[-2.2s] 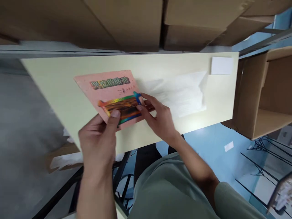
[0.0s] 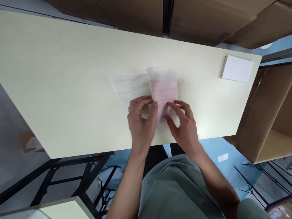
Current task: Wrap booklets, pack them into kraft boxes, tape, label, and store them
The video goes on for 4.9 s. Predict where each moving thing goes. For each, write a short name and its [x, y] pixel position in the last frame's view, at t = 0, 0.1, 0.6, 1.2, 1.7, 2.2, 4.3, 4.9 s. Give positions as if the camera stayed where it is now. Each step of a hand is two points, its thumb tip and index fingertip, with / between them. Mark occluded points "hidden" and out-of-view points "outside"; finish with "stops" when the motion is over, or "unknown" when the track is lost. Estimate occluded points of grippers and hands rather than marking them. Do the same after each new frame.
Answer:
pink booklet: [165, 99] [163, 98] [163, 99] [126, 103] [99, 96] [35, 68] [56, 77] [56, 77]
translucent white wrapping sheet: [155, 94] [154, 95] [150, 99] [119, 101] [74, 94] outside [56, 79] [56, 79]
left hand: [154, 102]/[155, 103] [153, 101]/[154, 103] [149, 104]/[151, 102] [113, 108]/[116, 105] [75, 103]/[84, 95] [17, 101]/[11, 79] outside outside
right hand: [168, 115]/[165, 102] [169, 114]/[165, 103] [175, 105]/[174, 100] [137, 113]/[140, 101] [102, 105]/[108, 94] [43, 99]/[65, 79] outside outside

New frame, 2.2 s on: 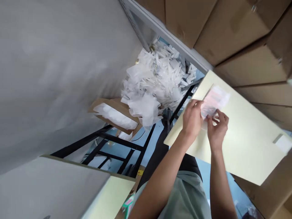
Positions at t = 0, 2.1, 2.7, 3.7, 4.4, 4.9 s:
translucent white wrapping sheet: [214, 103] [213, 109] stops
left hand: [197, 110]/[205, 103] outside outside outside/[258, 193] outside outside
right hand: [209, 116]/[215, 109] outside unknown

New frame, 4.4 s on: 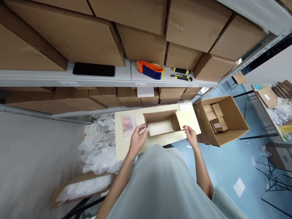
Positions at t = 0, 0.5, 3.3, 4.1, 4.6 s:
left hand: [148, 129]/[145, 125] [154, 132]/[154, 126] unknown
right hand: [184, 127]/[182, 126] [175, 122]/[174, 120] [171, 120]/[168, 115] [169, 121]/[168, 113] [174, 122]/[171, 117]

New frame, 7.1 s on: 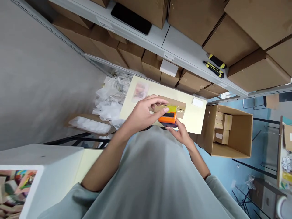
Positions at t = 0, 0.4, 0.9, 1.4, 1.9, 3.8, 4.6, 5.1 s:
small kraft cardboard box: [172, 107] [172, 107] [172, 107] [172, 107] [149, 93] [174, 108] [163, 109] [166, 107]
orange and blue tape dispenser: [168, 117] [168, 120] [176, 113] [171, 106] [170, 106] [191, 116] [182, 34] [183, 43]
left hand: [167, 108]/[167, 104] [167, 109]/[169, 113] [147, 100]/[147, 101] [150, 102]/[149, 104] [155, 102]/[152, 102] [157, 104]/[155, 103] [181, 62]/[188, 44] [153, 98]/[151, 92]
right hand: [165, 128]/[166, 121] [164, 127]/[165, 121] [176, 117]/[180, 119] [170, 108]/[175, 111] [168, 108]/[174, 112] [190, 117]/[191, 119] [185, 44]/[187, 39] [186, 85]/[192, 79]

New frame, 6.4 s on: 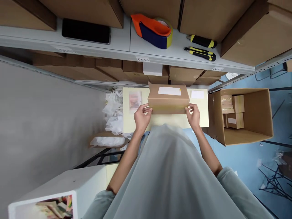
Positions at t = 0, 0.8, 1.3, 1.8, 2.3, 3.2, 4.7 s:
pink booklet: [135, 101] [135, 101] [135, 101] [135, 101] [135, 101] [135, 101] [162, 100]
translucent white wrapping sheet: [135, 102] [135, 102] [135, 102] [135, 102] [135, 102] [135, 102] [162, 100]
small kraft cardboard box: [168, 100] [165, 104] [165, 108] [165, 107] [166, 110] [165, 106] [168, 108]
left hand: [150, 109]/[149, 105] [153, 103]/[150, 99] [153, 115]/[147, 111] [159, 112]/[158, 109] [160, 122]/[159, 120] [153, 115]/[156, 110] [160, 104]/[152, 88]

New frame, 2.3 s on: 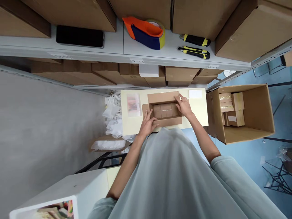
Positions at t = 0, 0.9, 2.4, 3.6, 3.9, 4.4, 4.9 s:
pink booklet: [133, 104] [133, 104] [159, 100] [162, 105] stops
translucent white wrapping sheet: [134, 105] [134, 105] [159, 100] [162, 105] stops
small kraft cardboard box: [164, 110] [163, 106] [164, 108] [166, 105] [160, 106] [154, 108] [151, 105]
left hand: [158, 123]/[157, 121] [151, 116]/[154, 111] [156, 104]/[147, 89] [145, 108]/[143, 107] [140, 109]/[140, 108] [149, 126]/[146, 115] [146, 108]/[134, 90]
right hand: [177, 104]/[174, 97] [166, 101]/[166, 95] [171, 104]/[167, 101] [188, 107]/[188, 107] [183, 108]/[182, 108] [167, 122]/[167, 112] [165, 105]/[171, 90]

